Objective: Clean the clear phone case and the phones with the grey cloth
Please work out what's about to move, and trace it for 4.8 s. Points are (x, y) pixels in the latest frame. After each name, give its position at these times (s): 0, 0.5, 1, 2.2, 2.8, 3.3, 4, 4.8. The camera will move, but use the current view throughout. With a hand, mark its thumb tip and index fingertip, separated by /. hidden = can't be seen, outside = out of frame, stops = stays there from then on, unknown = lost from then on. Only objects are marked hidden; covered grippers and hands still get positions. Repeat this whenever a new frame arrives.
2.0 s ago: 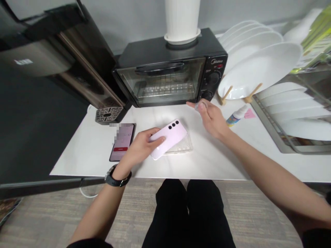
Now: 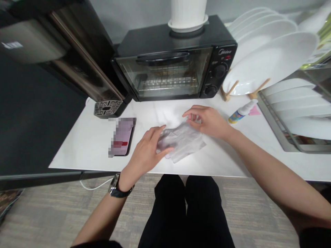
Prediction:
lilac smartphone: (172, 145) (171, 145) (174, 142) (172, 142) (179, 138) (176, 138) stops
grey cloth: (182, 141) (176, 138) (182, 133) (177, 137) (172, 149) (187, 137) (183, 134) (178, 135)
left hand: (172, 148)/(168, 127) (172, 155)/(159, 129) (167, 153)/(157, 129) (169, 154)/(156, 128) (165, 153)/(158, 128) (169, 154)/(158, 128) (167, 153)/(157, 127) (167, 152)/(155, 126)
right hand: (187, 120)/(183, 117) (173, 168)/(169, 138) (169, 166)/(171, 135) (171, 156)/(175, 134) (168, 165)/(169, 142) (167, 161)/(173, 134) (166, 164)/(173, 132) (166, 161)/(173, 133)

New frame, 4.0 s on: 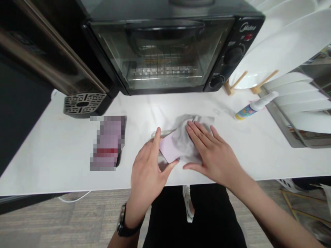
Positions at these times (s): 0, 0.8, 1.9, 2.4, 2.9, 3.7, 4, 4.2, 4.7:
grey cloth: (191, 136) (184, 137) (183, 136) (170, 151) (174, 154) (173, 153) (178, 145) (178, 154) (188, 134)
right hand: (173, 175)/(178, 134) (172, 171)/(177, 135) (172, 163)/(177, 134) (164, 183)/(164, 148) (166, 180)/(168, 146) (163, 178)/(164, 146) (172, 167)/(176, 135) (171, 179)/(170, 146) (178, 160)/(182, 129)

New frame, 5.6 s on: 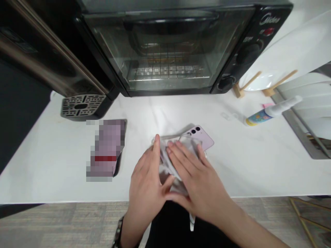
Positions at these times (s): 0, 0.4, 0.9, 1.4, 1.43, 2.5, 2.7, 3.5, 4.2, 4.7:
lilac smartphone: (188, 147) (188, 147) (188, 145) (186, 147) (185, 147) (187, 144) (183, 149) (188, 153) (198, 154) (201, 154)
grey cloth: (178, 158) (176, 161) (180, 169) (194, 163) (199, 155) (178, 164) (207, 143) (196, 137) (180, 157) (183, 165)
left hand: (172, 166)/(157, 134) (172, 166)/(157, 135) (167, 166)/(154, 134) (172, 167)/(153, 133) (175, 167)/(152, 133) (169, 166)/(157, 137) (172, 168)/(164, 150) (176, 168)/(174, 152) (179, 167)/(167, 138) (175, 168)/(169, 139)
right hand: (172, 189)/(176, 148) (166, 199)/(170, 151) (169, 207)/(170, 159) (179, 189)/(182, 150) (181, 181)/(188, 145) (173, 189)/(170, 153) (203, 162)/(189, 147) (202, 143)/(192, 130) (168, 187)/(175, 149) (169, 195)/(168, 161)

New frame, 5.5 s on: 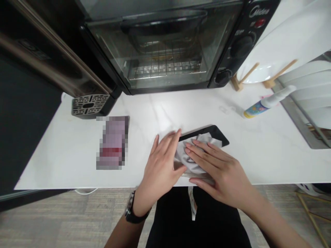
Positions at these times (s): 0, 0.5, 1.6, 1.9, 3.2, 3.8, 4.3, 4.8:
lilac smartphone: (202, 142) (202, 142) (199, 142) (196, 143) (198, 141) (196, 145) (194, 145) (197, 144)
grey cloth: (197, 152) (198, 153) (189, 154) (206, 139) (194, 161) (262, 141) (205, 131) (181, 154)
left hand: (181, 161)/(185, 129) (181, 163)/(184, 127) (178, 160)/(179, 126) (187, 160)/(181, 127) (177, 160)/(177, 125) (184, 161)/(174, 127) (186, 162)/(172, 126) (183, 161)/(170, 127)
right hand: (191, 178)/(184, 151) (190, 177)/(189, 146) (168, 203)/(174, 156) (190, 163)/(196, 131) (195, 181)/(187, 161) (257, 148)/(245, 158) (184, 172)/(185, 141) (179, 195)/(178, 152)

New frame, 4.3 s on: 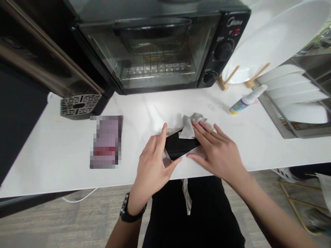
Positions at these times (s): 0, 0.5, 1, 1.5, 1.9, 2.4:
grey cloth: (194, 127) (173, 149) (184, 143) (193, 137) (178, 145) (201, 128)
right hand: (177, 165)/(177, 137) (172, 187)/(170, 148) (179, 173)/(178, 143) (188, 168)/(188, 140) (178, 176)/(178, 143) (181, 163)/(186, 135)

